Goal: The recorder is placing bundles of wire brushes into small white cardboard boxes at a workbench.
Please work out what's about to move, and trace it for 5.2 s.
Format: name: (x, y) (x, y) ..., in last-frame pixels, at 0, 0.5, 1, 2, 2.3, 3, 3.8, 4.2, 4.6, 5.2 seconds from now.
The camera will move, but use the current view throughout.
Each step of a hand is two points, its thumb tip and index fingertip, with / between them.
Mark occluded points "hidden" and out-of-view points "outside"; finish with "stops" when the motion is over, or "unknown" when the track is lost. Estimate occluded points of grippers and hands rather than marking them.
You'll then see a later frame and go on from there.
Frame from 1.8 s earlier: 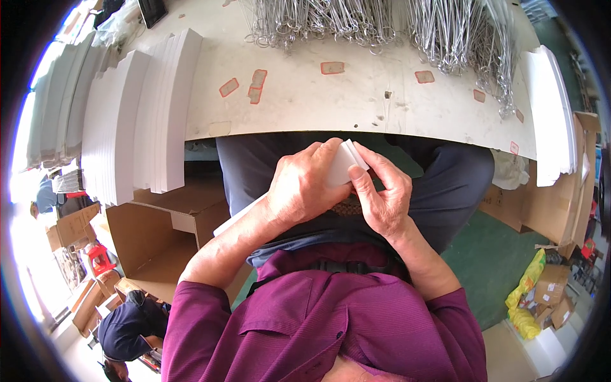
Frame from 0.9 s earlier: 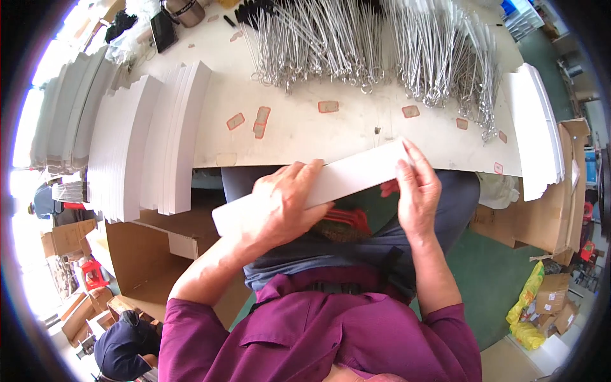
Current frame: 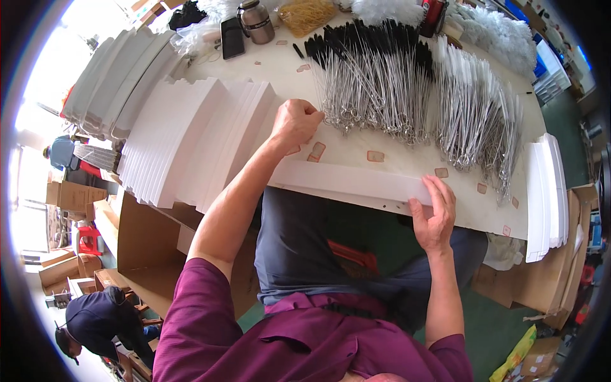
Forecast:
ring of black-bristled wire brushes: (319, 91) (318, 74) (323, 72) (240, 118) (359, 194) (416, 184) (410, 177) (417, 135) (408, 144) (378, 196)
left hand: (317, 113)/(313, 116) (315, 101)/(314, 105) (309, 106)/(310, 109) (139, 78)/(154, 76) (274, 48)/(301, 59) (430, 103)/(430, 107) (423, 142)/(414, 133) (387, 126)/(395, 114) (376, 142)/(380, 131) (403, 127)/(420, 111)
right hand: (412, 199)/(427, 179) (394, 176)/(404, 151) (332, 128)/(335, 100) (443, 117)/(426, 120) (434, 158)/(415, 148) (427, 140)/(426, 120) (450, 104)/(452, 109) (452, 102)/(460, 101) (455, 105)/(465, 102) (431, 129)/(433, 118)

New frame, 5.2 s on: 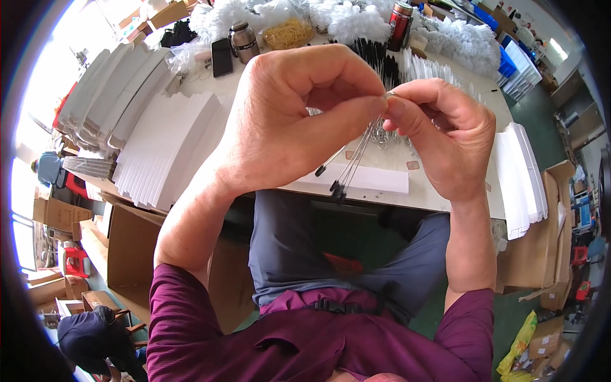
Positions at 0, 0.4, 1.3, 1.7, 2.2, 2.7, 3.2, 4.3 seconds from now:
ring of black-bristled wire brushes: (355, 155) (386, 139) (377, 194) (382, 217) (445, 203) (490, 193) (488, 181) (480, 168)
left hand: (366, 105)/(376, 94) (376, 57)/(377, 55) (343, 165)/(341, 163) (363, 224)/(365, 216) (406, 222)/(402, 231) (432, 187)/(428, 183) (443, 190)/(437, 188) (445, 162)/(441, 170)
right hand: (385, 105)/(387, 99) (416, 110)/(367, 121) (394, 215)/(390, 218) (394, 219)/(396, 215) (454, 194)/(431, 189) (487, 182)/(479, 185) (478, 178)/(477, 187) (477, 160)/(467, 160)

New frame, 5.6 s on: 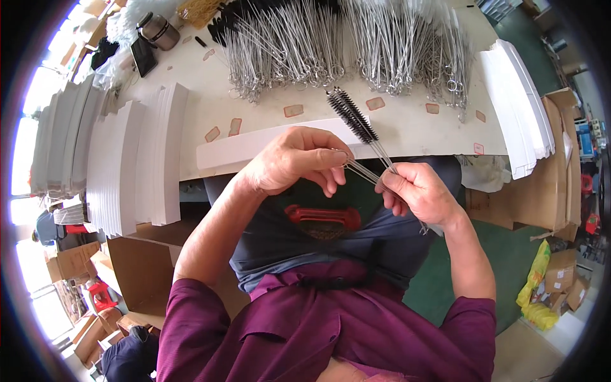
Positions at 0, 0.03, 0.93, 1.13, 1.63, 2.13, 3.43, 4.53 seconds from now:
ring of black-bristled wire brushes: (382, 155) (381, 155) (389, 154) (389, 156) (390, 158) (381, 141) (343, 90) (336, 151)
ring of white-bristled wire brushes: (368, 174) (367, 174) (369, 174) (368, 174) (360, 175) (331, 141) (333, 164) (328, 154)
left hand: (341, 157)/(348, 161) (341, 155)/(349, 161) (336, 146)/(333, 151) (329, 151)/(327, 152) (318, 157)/(316, 164) (302, 96)/(319, 94) (335, 112)/(349, 115) (269, 87)/(277, 84)
right hand: (384, 177)/(382, 194) (384, 176)/(381, 194) (392, 173)/(390, 191) (392, 175)/(392, 193) (392, 175)/(392, 189) (383, 157)/(372, 167) (351, 117)/(333, 130) (341, 165)/(328, 180)

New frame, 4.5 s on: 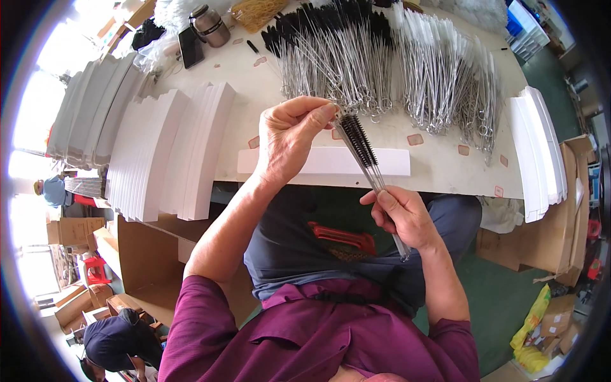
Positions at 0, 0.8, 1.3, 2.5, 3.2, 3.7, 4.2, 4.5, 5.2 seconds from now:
long white cardboard box: (325, 160) (325, 160) (319, 168) (227, 119) (260, 148) (274, 190) (281, 225) (312, 223) (324, 221)
ring of black-bristled wire brushes: (375, 179) (389, 186) (437, 186) (347, 208) (372, 236) (373, 226) (374, 217) (375, 211) (357, 203)
ring of white-bristled wire brushes: (370, 181) (391, 194) (436, 195) (352, 216) (381, 243) (383, 231) (384, 220) (385, 214) (360, 213)
left hand: (329, 109)/(335, 108) (316, 175)/(311, 137) (292, 185)/(292, 157) (240, 113)/(263, 105) (281, 151)/(304, 142) (329, 243)/(338, 209) (321, 233)/(322, 205) (322, 235)/(317, 205) (327, 234)/(321, 205)
right hand: (379, 193)/(363, 205) (398, 194)/(380, 208) (439, 194)/(421, 204) (359, 226)/(354, 243) (331, 206)/(325, 185) (350, 225)/(351, 211) (357, 220)/(364, 199) (407, 181)/(416, 178) (385, 193)/(374, 187)

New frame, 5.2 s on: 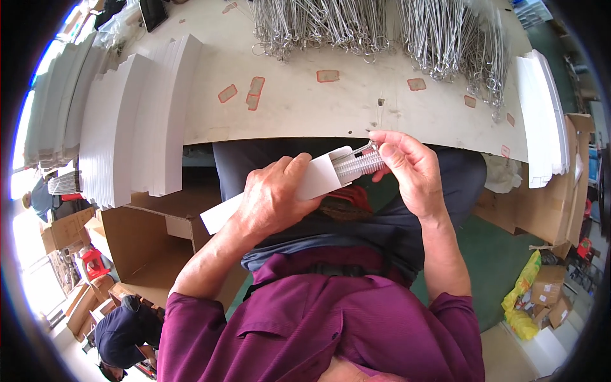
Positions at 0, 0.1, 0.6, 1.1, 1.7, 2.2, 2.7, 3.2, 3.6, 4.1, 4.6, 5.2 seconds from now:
long white cardboard box: (313, 179) (315, 178) (317, 179) (321, 180) (321, 184) (322, 187) stops
left hand: (318, 192)/(308, 160) (317, 192)/(308, 159) (320, 193)/(311, 160) (324, 194)/(316, 160) (327, 205)/(322, 158) (332, 201)/(327, 155) (333, 200)/(330, 151) (335, 199)/(334, 156) (330, 202)/(334, 163) (331, 198)/(328, 155) (332, 193)/(323, 155) unknown
right hand: (385, 144)/(371, 137) (379, 149)/(370, 137) (360, 161)/(366, 149) (346, 164)/(341, 162) (354, 185)/(342, 166) (353, 190)/(341, 173) (350, 185)/(343, 162) (351, 182)/(347, 164) (345, 181)/(345, 170) (340, 181)/(337, 169) (328, 174)/(331, 172) (338, 169)/(340, 175)

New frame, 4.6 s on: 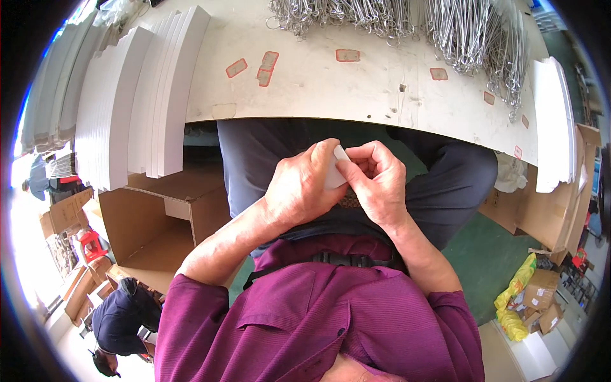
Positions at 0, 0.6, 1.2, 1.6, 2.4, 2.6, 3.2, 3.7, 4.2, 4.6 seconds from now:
long white cardboard box: (334, 172) (337, 172) (334, 174) (333, 165) (334, 168) (335, 165) (336, 167) (201, 118) (130, 99) hidden
right hand: (341, 159)/(344, 157) (352, 154)/(353, 161) (350, 155)/(350, 161) (335, 175)/(342, 141) (335, 176)/(344, 143) (334, 174)/(343, 140) (362, 157)/(360, 131) (386, 103)/(381, 92) (383, 99)/(377, 96) (385, 106)/(379, 102)

